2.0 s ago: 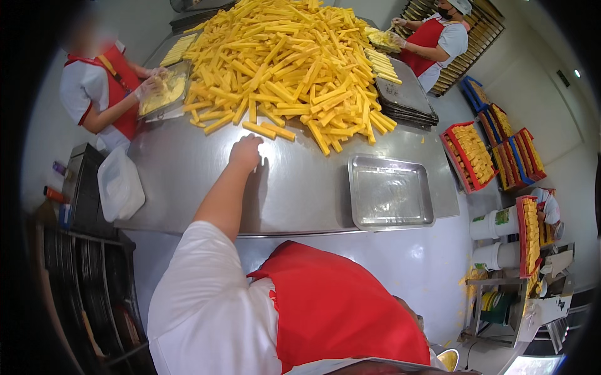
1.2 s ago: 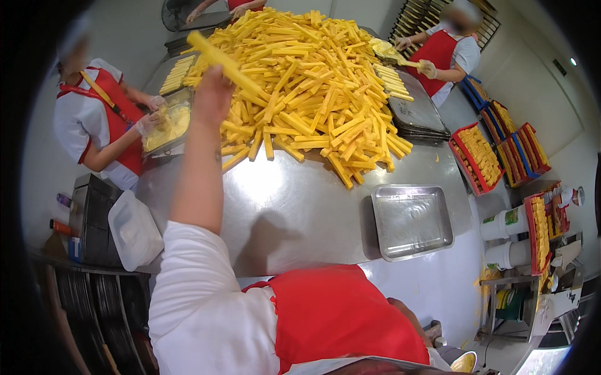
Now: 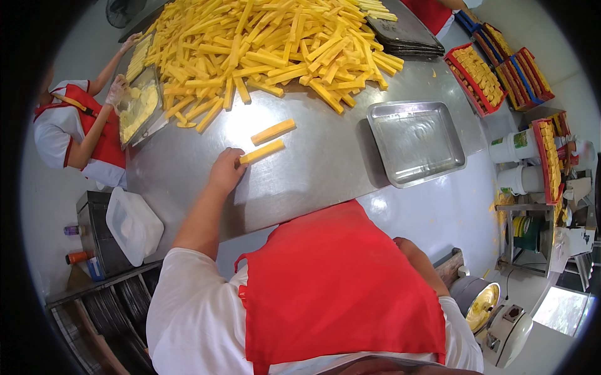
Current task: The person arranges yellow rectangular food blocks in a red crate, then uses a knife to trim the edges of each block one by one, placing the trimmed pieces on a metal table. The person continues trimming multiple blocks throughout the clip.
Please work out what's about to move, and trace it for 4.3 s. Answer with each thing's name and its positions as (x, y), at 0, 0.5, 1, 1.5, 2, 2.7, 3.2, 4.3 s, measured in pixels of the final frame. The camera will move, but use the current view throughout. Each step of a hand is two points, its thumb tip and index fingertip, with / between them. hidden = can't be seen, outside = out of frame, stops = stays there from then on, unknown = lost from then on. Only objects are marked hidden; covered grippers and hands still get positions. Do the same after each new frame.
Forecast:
bunch of yellow sticks: (266, 145) (277, 133) (275, 137) (280, 136) (290, 132) (283, 129) (283, 129) (296, 125)
left hand: (245, 166)/(242, 154) (262, 147)/(256, 133) (252, 132)/(257, 142) (270, 151)/(268, 133) (290, 87)/(289, 66) (275, 122)/(271, 108) (264, 119)/(266, 111) (291, 143)/(283, 115)

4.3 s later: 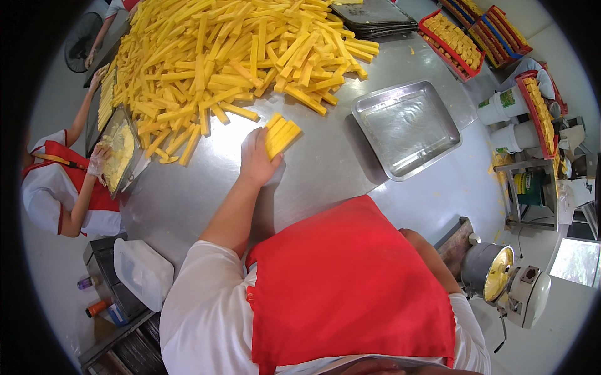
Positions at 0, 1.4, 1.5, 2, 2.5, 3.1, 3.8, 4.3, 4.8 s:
bunch of yellow sticks: (280, 135) (52, 191) (57, 166) hidden hidden hidden hidden hidden hidden
yellow stick: (239, 112) (239, 112) (239, 112) (239, 112) (239, 112) (268, 142) (289, 146) (289, 146) hidden
left hand: (279, 156)/(265, 128) (111, 220)/(37, 180) unknown
right hand: (397, 243)/(396, 235) (388, 220)/(387, 208) (385, 214)/(384, 204) (397, 235)/(396, 227) (386, 238)/(385, 230) (388, 240)/(387, 232) (440, 273)/(441, 267) (460, 251)/(458, 245) (467, 243)/(466, 241)

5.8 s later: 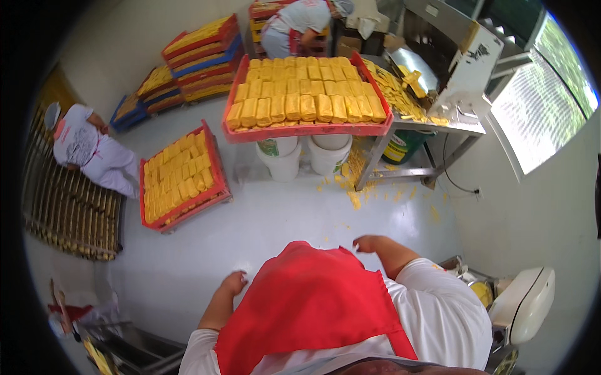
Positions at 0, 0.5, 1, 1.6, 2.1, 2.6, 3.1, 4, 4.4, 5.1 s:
green-handled knife: hidden hidden hidden hidden hidden hidden hidden (519, 161) (460, 154) (396, 108)
left hand: (246, 281)/(246, 276) (247, 250)/(248, 246) (311, 164)/(317, 165) (395, 156)/(391, 159) (456, 159)/(459, 160) (468, 125)/(470, 122) (467, 123)/(466, 118) (446, 159)/(443, 154) (376, 240)/(366, 239) (370, 270)/(359, 272)
right hand: (357, 253)/(353, 247) (365, 227)/(361, 222) (390, 217)/(391, 213) (400, 275)/(402, 276) (452, 233)/(453, 230) (466, 244)/(466, 245) (520, 165)/(522, 166) (521, 164)/(522, 168) (460, 156)/(460, 159) (384, 103)/(381, 100)

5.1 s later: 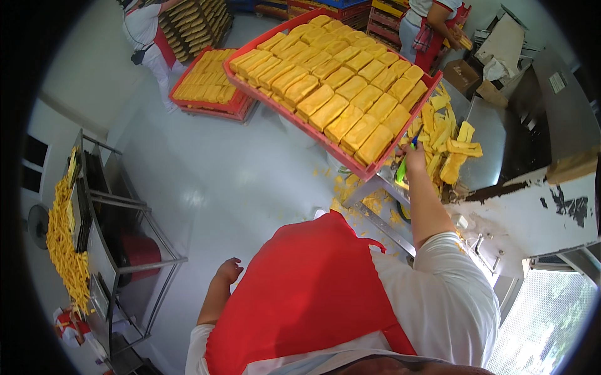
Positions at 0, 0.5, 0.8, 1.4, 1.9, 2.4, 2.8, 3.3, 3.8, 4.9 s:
green-handled knife: (406, 162) (431, 158) (427, 160) (418, 164) stops
row of five yellow blocks: (275, 76) (275, 76) (275, 76) (275, 76) (275, 76) (273, 76) (275, 80) (273, 75) (274, 70) (309, 17)
left hand: (244, 271)/(241, 263) (234, 225)/(236, 223) (216, 145)/(217, 144) (250, 64)/(246, 56) (253, 65)/(250, 60) (255, 59)/(255, 62) (255, 63)/(258, 64) (255, 62)/(261, 62) (247, 61)/(254, 55) (279, 18)/(282, 11)
right hand: (405, 146)/(408, 140) (440, 144)/(451, 142) (429, 172)/(440, 162) (289, 97)/(296, 85) (292, 101)/(301, 87) (288, 80)/(309, 87) (289, 90)/(315, 94) (289, 88)/(312, 87) (291, 96)/(308, 95) (336, 48)/(351, 43)

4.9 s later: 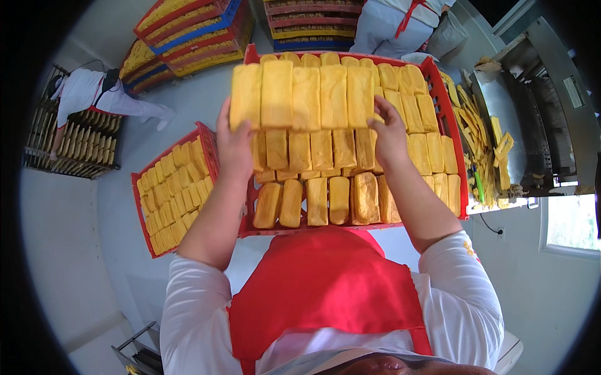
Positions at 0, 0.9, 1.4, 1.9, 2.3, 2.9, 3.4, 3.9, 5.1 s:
row of five yellow blocks: (303, 96) (300, 88) stops
row of six yellow blocks: (413, 195) (413, 195) (413, 195) (413, 195) (405, 194) (418, 193) (413, 105) (410, 102) (406, 104)
left hand: (246, 122)/(230, 102) (262, 148)/(253, 131) (267, 224)/(266, 210) (330, 212)/(330, 194) (350, 192)/(338, 180) (365, 206)/(346, 174) (374, 98)/(356, 82) (356, 97)/(345, 77) (292, 217)/(279, 200)
right hand: (367, 123)/(374, 100) (351, 100)/(359, 92) (392, 131)/(402, 120) (443, 201)/(458, 189) (438, 199)/(452, 183) (460, 192)/(466, 178) (447, 115)/(453, 104) (447, 112)/(454, 102) (444, 122)/(454, 110)

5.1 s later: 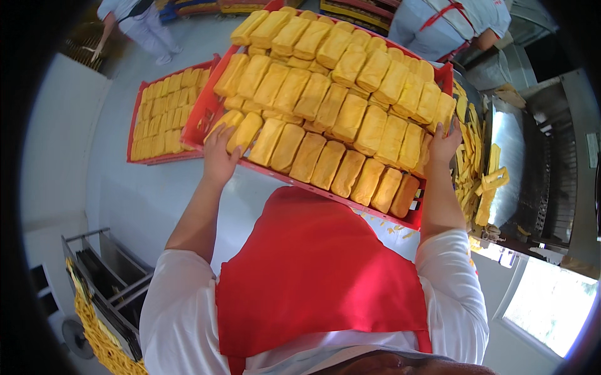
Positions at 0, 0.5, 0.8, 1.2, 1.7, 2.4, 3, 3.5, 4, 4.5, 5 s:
row of five yellow blocks: (272, 86) (272, 86) (272, 86) (272, 86) (270, 84) (270, 84) (270, 87) (277, 17) (293, 25) stops
left hand: (238, 148)/(232, 127) (232, 144)/(224, 122) (229, 106)/(221, 89) (243, 99)/(234, 79) (241, 104)/(239, 79) (233, 87)/(232, 83) (237, 90)/(233, 84) (232, 27)/(230, 22) (243, 21)/(242, 20) (279, 100)/(281, 88) (312, 109)/(307, 102)
right hand: (437, 124)/(453, 117) (334, 194)/(332, 176) (328, 169)/(332, 153) (325, 120)/(342, 107) (307, 118)/(324, 102) (308, 101)/(339, 96) (309, 115)/(322, 115) (333, 44)/(348, 45) (362, 63)/(370, 65) (407, 156)/(422, 153) (387, 162)/(407, 149)

